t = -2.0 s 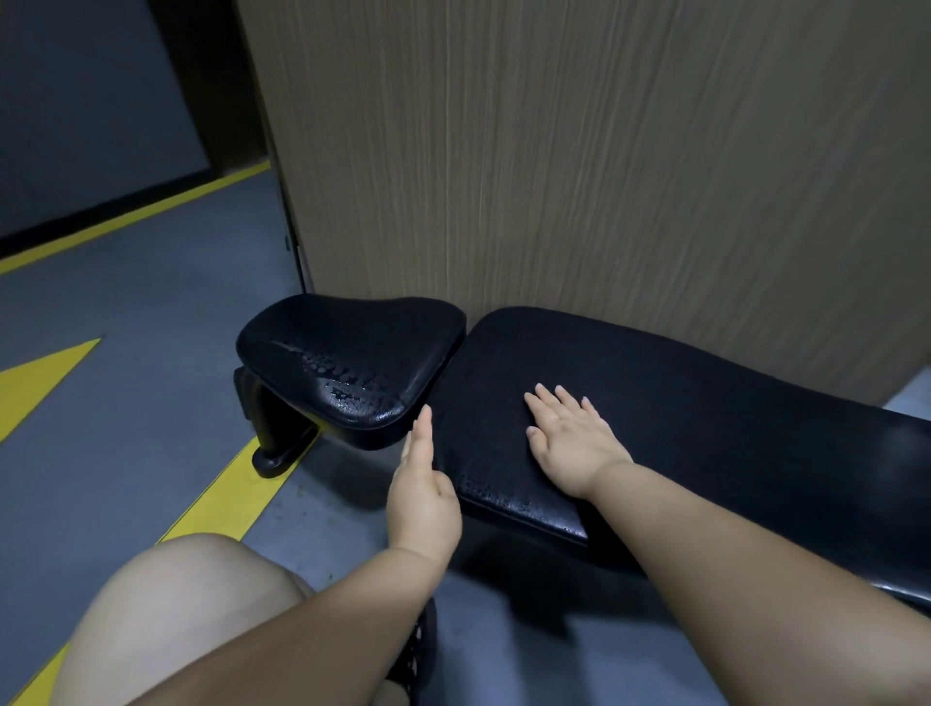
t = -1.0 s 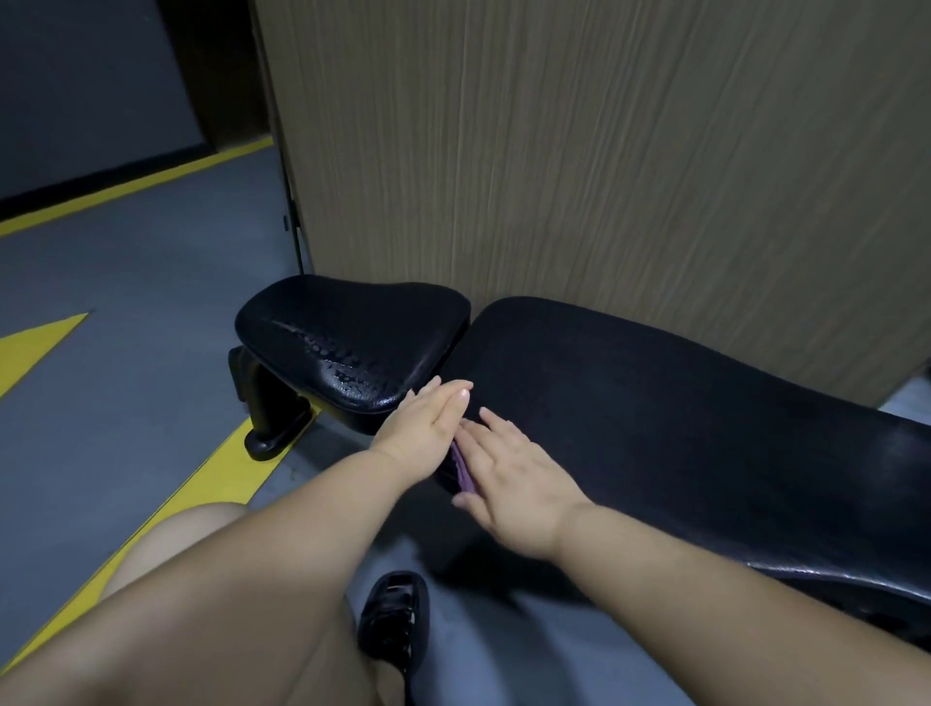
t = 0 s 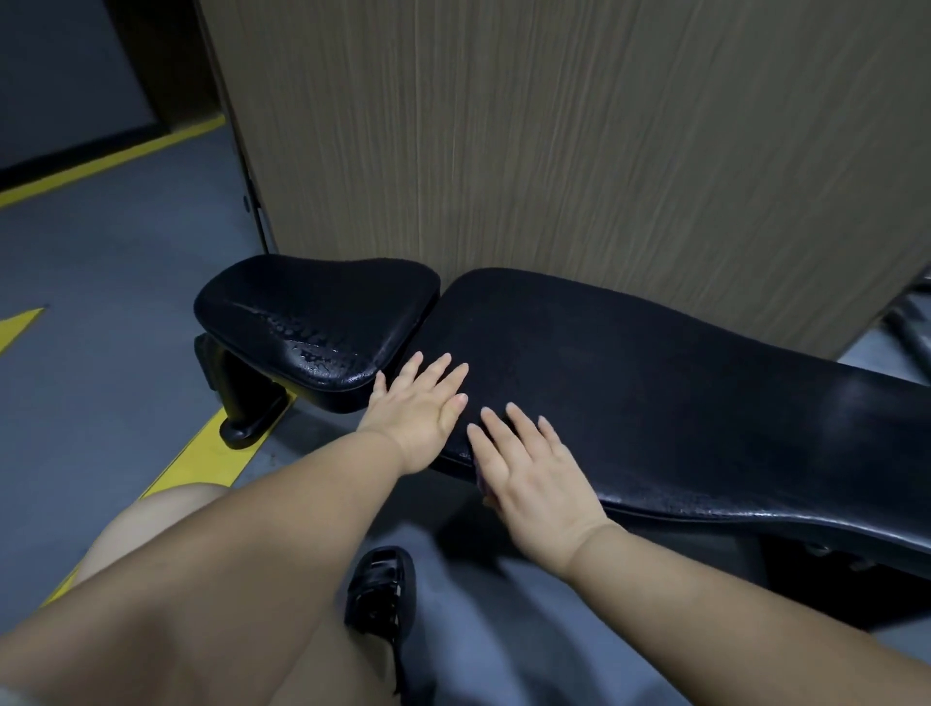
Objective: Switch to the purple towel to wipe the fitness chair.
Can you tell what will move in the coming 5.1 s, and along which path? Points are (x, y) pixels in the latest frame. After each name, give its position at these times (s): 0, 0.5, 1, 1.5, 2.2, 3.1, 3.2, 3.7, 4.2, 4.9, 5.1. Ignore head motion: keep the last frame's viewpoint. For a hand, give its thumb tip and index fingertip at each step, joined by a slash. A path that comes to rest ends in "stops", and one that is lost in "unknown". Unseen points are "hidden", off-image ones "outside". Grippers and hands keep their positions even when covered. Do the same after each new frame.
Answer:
small purple towel: (480, 476) (628, 510) (589, 503) (645, 512) (760, 515) (825, 525) (849, 530) (734, 488) (730, 428) (582, 381) (512, 361)
left hand: (459, 393)/(463, 361) (467, 395)/(463, 356) (521, 436)/(500, 373) (583, 489)/(565, 392) (622, 509)/(603, 404) (672, 530)/(659, 419) (672, 529)/(658, 419) (671, 491)/(652, 414) (569, 449)/(550, 382) (515, 449)/(515, 385) (478, 448)/(482, 381)
right hand: (493, 496)/(483, 429) (617, 518)/(622, 456) (585, 520)/(593, 452) (635, 554)/(649, 456) (758, 535)/(766, 454) (827, 538)/(834, 477) (840, 544)/(855, 481) (706, 540)/(711, 418) (721, 424)/(733, 384) (571, 379)/(590, 342) (505, 368)/(511, 332)

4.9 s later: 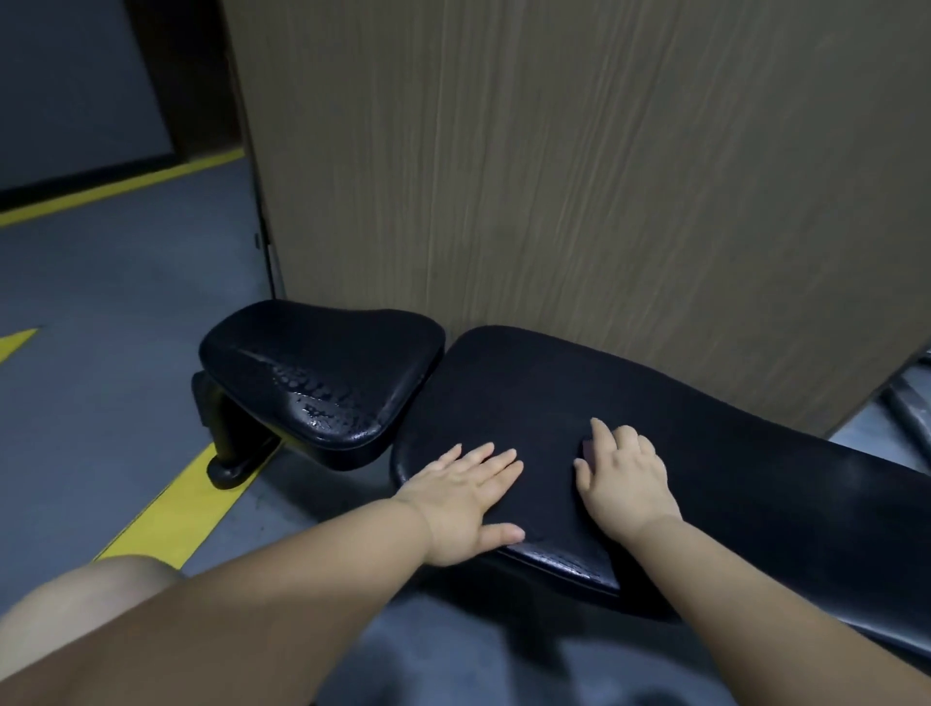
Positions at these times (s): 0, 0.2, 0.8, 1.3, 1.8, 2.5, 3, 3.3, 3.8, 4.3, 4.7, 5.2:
small purple towel: (588, 453) (518, 428) (417, 402) (351, 419) (371, 407) (397, 392) (436, 340) (448, 332) (393, 374) (350, 414) (380, 384) (406, 329)
left hand: (520, 525)/(521, 454) (482, 522)/(488, 448) (361, 444)/(366, 416) (339, 432)/(330, 404) (359, 406)/(363, 364) (393, 392)/(404, 357) (429, 341)/(437, 319) (439, 324)/(445, 312) (387, 375)/(404, 352) (338, 429)/(365, 394) (371, 391)/(387, 360) (399, 330)/(407, 312)
right hand: (578, 451)/(597, 412) (511, 434)/(518, 397) (426, 419)/(416, 409) (363, 443)/(346, 438) (363, 427)/(336, 425) (428, 370)/(431, 345) (439, 369)/(444, 339) (438, 367)/(443, 341) (434, 364)/(438, 342) (387, 376)/(390, 348) (401, 371)/(405, 345) (405, 377)/(408, 342)

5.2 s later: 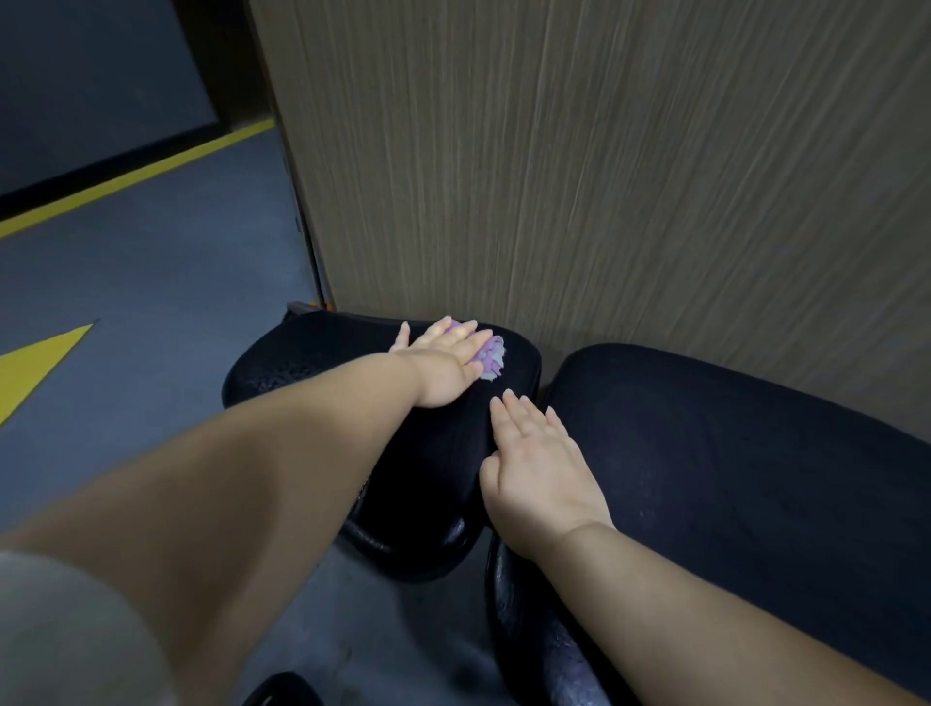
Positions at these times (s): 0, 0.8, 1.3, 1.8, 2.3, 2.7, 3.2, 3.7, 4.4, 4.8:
small purple towel: (486, 354) (402, 491) (434, 432) (458, 343) (433, 380) (361, 488) (405, 395) (441, 331) (346, 469) (379, 403)
left hand: (477, 358)/(485, 328) (402, 520)/(418, 450) (422, 443)/(444, 398) (447, 346)/(457, 321) (422, 383)/(437, 349) (344, 517)/(376, 450) (391, 402)/(406, 363) (429, 331)/(431, 309) (339, 503)/(359, 424) (382, 410)/(383, 365)
right hand: (495, 444)/(495, 384) (490, 440)/(491, 385) (463, 441)/(468, 388) (465, 445)/(465, 381) (457, 435)/(460, 379) stops

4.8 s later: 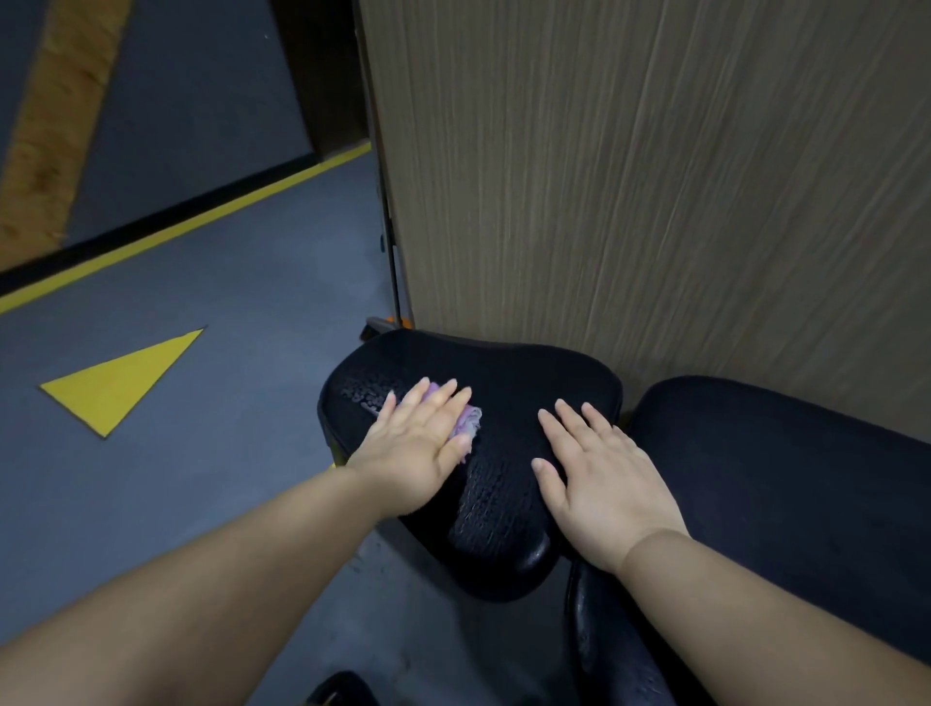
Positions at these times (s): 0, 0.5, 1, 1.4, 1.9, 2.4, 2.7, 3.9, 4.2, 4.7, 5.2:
small purple towel: (463, 421) (486, 349) (454, 392) (433, 449) (442, 381) (472, 339) (442, 381) (435, 334) (428, 334) (369, 407) (372, 363)
left hand: (466, 428)/(467, 384) (483, 348)/(479, 325) (450, 401)/(458, 363) (432, 466)/(442, 415) (440, 389)/(444, 356) (470, 334)/(467, 340) (438, 385)/(446, 355) (433, 333)/(435, 348) (428, 331)/(427, 349) (371, 425)/(375, 381) (371, 369)/(367, 343)
right hand: (544, 460)/(541, 403) (540, 457)/(541, 401) (537, 458)/(538, 400) (497, 483)/(501, 430) (487, 494)/(479, 438) (479, 492)/(467, 428) (477, 489)/(464, 428) stops

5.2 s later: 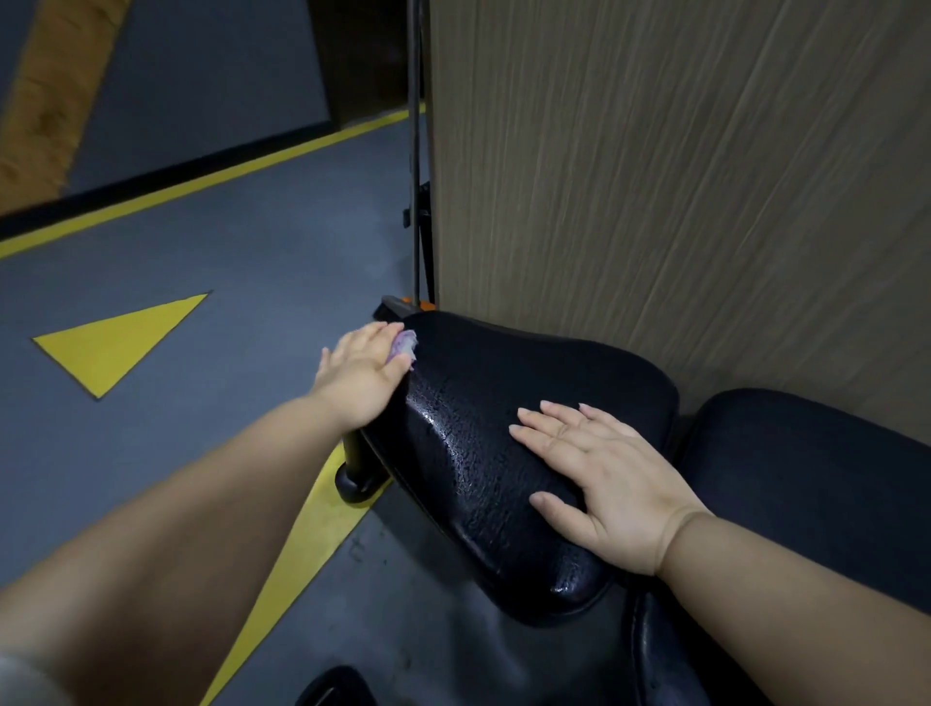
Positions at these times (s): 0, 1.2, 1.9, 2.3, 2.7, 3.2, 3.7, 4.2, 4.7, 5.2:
small purple towel: (402, 345) (448, 489) (408, 415) (533, 528) (405, 386) (537, 501) (421, 385) (544, 446) (445, 368) (484, 345)
left hand: (402, 351)/(397, 322) (395, 402)/(393, 354) (382, 406)/(360, 357) stops
right hand: (530, 492)/(512, 426) (458, 505)/(441, 450) (410, 414)/(400, 361) (529, 537)/(519, 474) (403, 385)/(397, 337) (539, 514)/(523, 443) (418, 386)/(414, 339) (549, 464)/(534, 395) (443, 369)/(441, 326) (480, 349)/(482, 313)

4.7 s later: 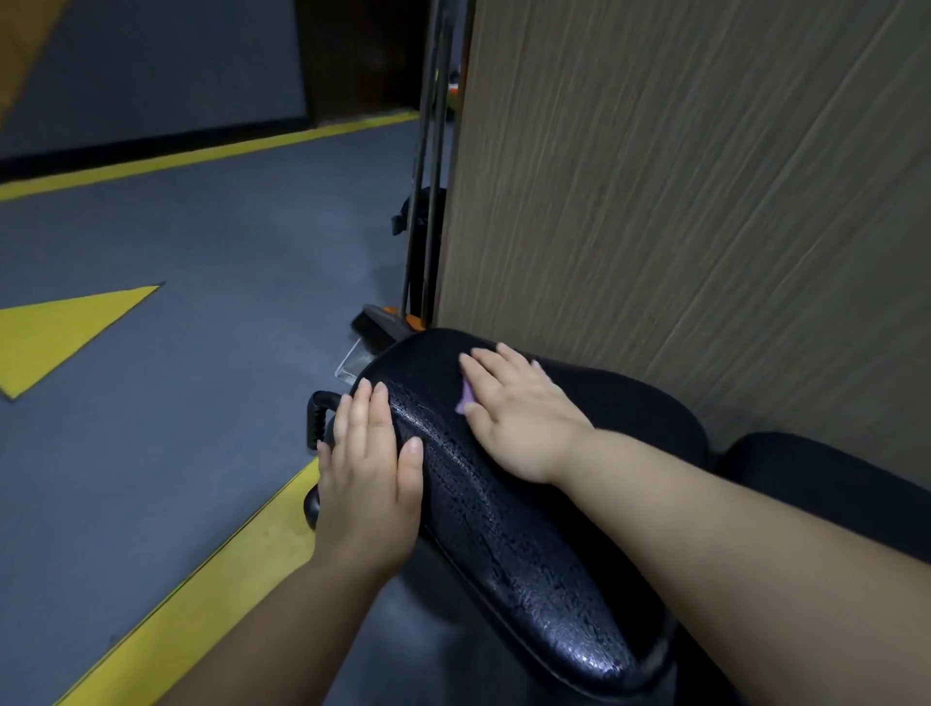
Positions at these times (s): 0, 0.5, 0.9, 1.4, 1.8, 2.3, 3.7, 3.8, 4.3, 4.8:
small purple towel: (467, 395) (508, 371) (573, 394) (557, 373) (649, 403) (708, 434) (660, 591) (652, 618) (774, 492) (677, 407)
left hand: (407, 440)/(376, 380) (406, 441)/(375, 381) (406, 440)/(376, 379) (410, 437)/(379, 378) (546, 449)/(534, 390) (584, 466)/(567, 392) (587, 471)/(567, 396) (590, 471)/(567, 396) (586, 467)/(565, 394) (585, 461)/(567, 385)
right hand: (468, 396)/(463, 347) (506, 376)/(504, 336) (572, 397)/(574, 357) (555, 376)/(551, 355) (653, 404)/(654, 415) (723, 447)/(722, 424) (704, 670)/(683, 606) (703, 704)/(679, 645) (785, 492)/(780, 430) (687, 424)/(678, 418)

